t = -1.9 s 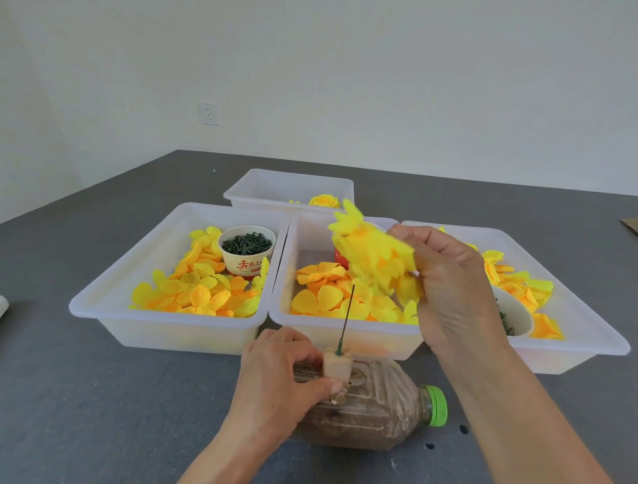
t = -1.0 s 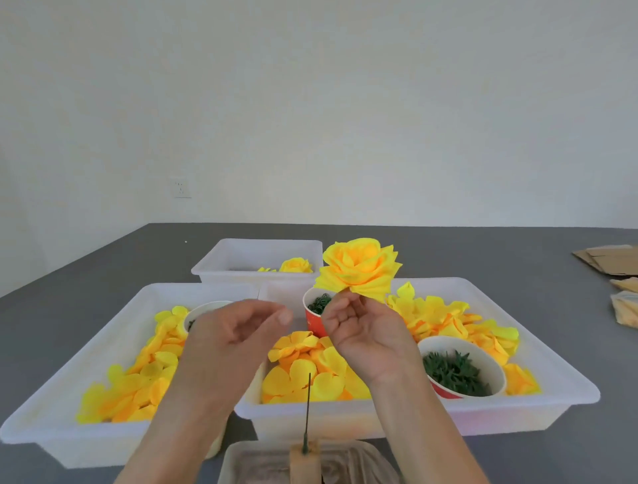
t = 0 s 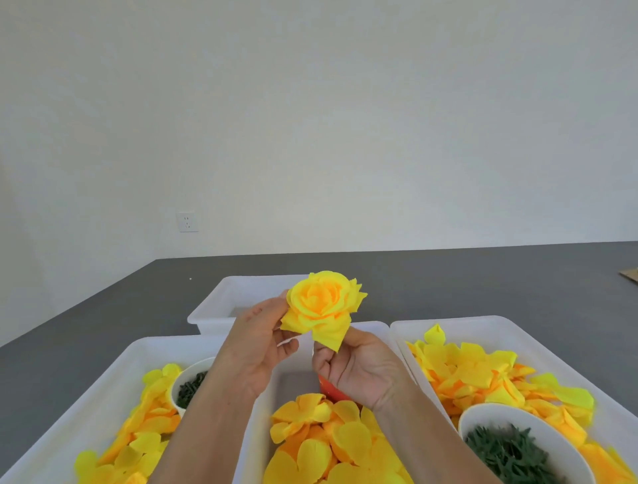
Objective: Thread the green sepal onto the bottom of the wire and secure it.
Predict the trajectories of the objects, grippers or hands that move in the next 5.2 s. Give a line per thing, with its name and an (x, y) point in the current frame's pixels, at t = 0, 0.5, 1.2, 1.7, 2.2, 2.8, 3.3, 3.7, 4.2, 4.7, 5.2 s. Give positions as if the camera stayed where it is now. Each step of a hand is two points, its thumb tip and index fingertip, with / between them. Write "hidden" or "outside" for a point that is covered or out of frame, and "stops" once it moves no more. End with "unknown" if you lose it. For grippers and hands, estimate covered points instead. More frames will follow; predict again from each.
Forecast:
yellow fabric rose: (323, 304) (314, 324) (319, 326) (318, 323) (319, 323) (323, 326) (347, 312) (345, 314) stops
left hand: (295, 293)/(303, 304) (290, 319)/(294, 319) (295, 327)/(299, 321) (294, 324)/(302, 320) (306, 331)/(313, 325) (304, 334)/(305, 331) (303, 320)/(313, 326) (308, 320)/(318, 323) (304, 326)/(306, 324) (305, 319)/(310, 325) (311, 329)/(299, 347)
right hand: (321, 331)/(316, 328) (314, 343)/(307, 341) (317, 347)/(315, 344) (317, 349)/(311, 348) (319, 348)/(315, 350) (323, 343)/(314, 348) (341, 331)/(335, 335) (336, 332)/(333, 333) (333, 334)/(329, 333) stops

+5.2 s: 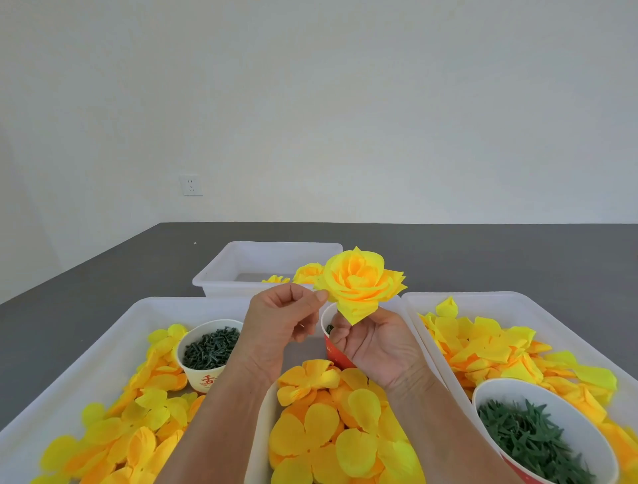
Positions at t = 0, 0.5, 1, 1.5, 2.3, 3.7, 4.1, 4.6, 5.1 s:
yellow fabric rose: (358, 281) (359, 282) (360, 281) (356, 283) (357, 281) (350, 295) (347, 302) (366, 284) (368, 283)
left hand: (326, 295)/(312, 313) (336, 305)/(324, 320) (329, 304)/(325, 303) (321, 300)/(328, 295) (316, 289)/(328, 285) (318, 305)/(325, 303) (314, 292)/(325, 302) (322, 293)/(337, 293) (333, 303)/(338, 299)
right hand: (348, 301)/(340, 296) (351, 297)/(342, 295) (351, 296)/(348, 297) (351, 300)/(348, 302) (352, 299)/(358, 307) (361, 314)/(332, 300) (342, 311)/(332, 301) (354, 299)/(350, 298) (355, 296)/(343, 295)

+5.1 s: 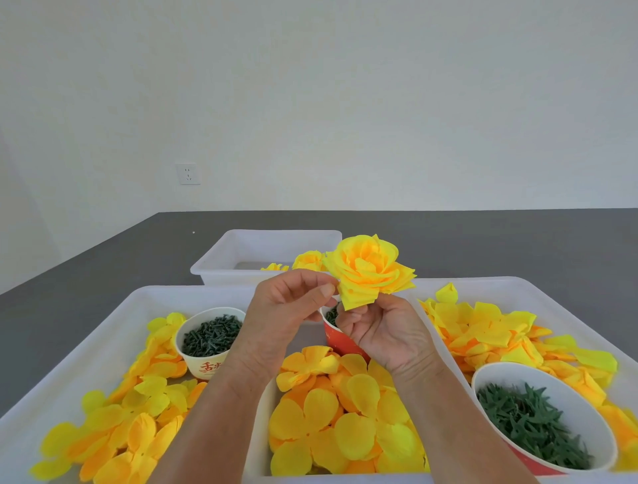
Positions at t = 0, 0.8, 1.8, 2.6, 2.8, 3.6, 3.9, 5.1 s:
yellow fabric rose: (367, 268) (349, 283) (349, 279) (354, 273) (353, 274) (341, 267) stops
left hand: (331, 289)/(336, 285) (306, 273)/(311, 287) (300, 279)/(305, 282) (336, 309)/(336, 311) (336, 310)/(338, 311) (326, 294)/(329, 293) (335, 296)/(336, 300) (302, 278)/(303, 277)
right hand: (354, 282)/(341, 280) (342, 291)/(329, 288) (344, 298)/(344, 293) (349, 287)/(348, 290) (345, 289)/(343, 290) (337, 290)/(329, 293) (338, 290)/(330, 292) (340, 289)/(334, 288)

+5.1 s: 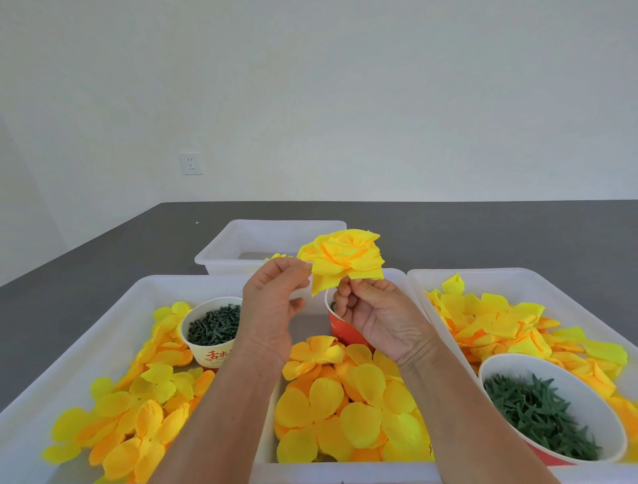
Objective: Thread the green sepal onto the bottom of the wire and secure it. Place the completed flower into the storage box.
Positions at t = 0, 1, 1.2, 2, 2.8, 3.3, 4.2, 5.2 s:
yellow fabric rose: (344, 257) (347, 259) (341, 262) (365, 268) (335, 283) (343, 221) (305, 221) (282, 247)
left hand: (308, 268)/(309, 266) (320, 269)/(328, 266) (314, 264)/(320, 266) (325, 278)/(330, 289) (308, 278)/(314, 287) (295, 291)/(302, 291) (298, 294)/(309, 293) (302, 293)/(310, 293)
right hand: (346, 279)/(340, 278) (345, 280)/(340, 276) (342, 289)/(337, 287) (365, 278)/(343, 264) (334, 305)/(331, 301) (344, 239)/(339, 239) (310, 236)/(314, 230) (296, 248)/(292, 248)

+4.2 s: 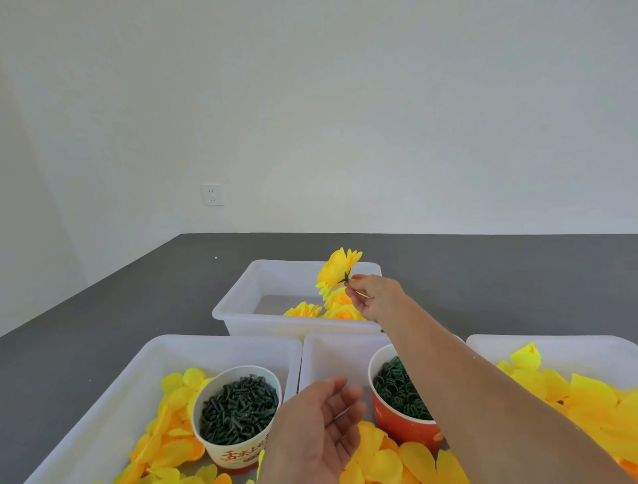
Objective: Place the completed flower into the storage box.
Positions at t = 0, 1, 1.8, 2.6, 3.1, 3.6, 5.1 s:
yellow fabric rose: (338, 270) (311, 298) (318, 301) (316, 300) (311, 302) (315, 304) (295, 305)
right hand: (344, 288)/(350, 281) (326, 299)/(322, 300) (334, 316)/(340, 315) (316, 313)/(325, 316) (318, 315)/(325, 311) (334, 309)/(338, 284) (313, 315)/(317, 314)

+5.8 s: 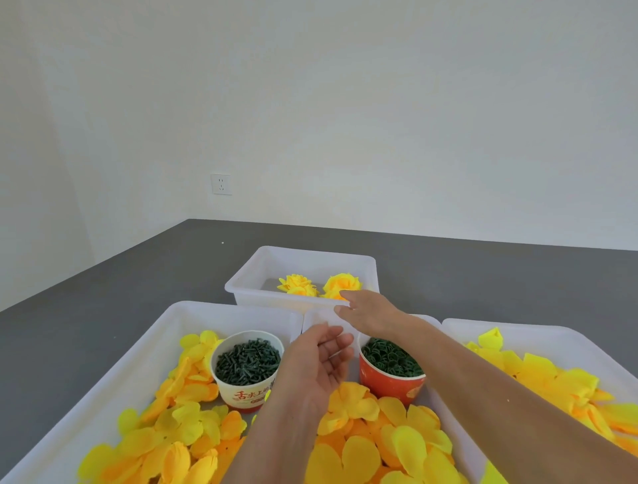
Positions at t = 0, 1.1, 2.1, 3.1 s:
left hand: (331, 326)/(345, 332) (350, 347)/(361, 329) (327, 395)/(345, 384) (335, 397)/(358, 391)
right hand: (334, 305)/(338, 288) (446, 367)/(431, 364) (439, 369)/(432, 397) (428, 396)/(434, 420)

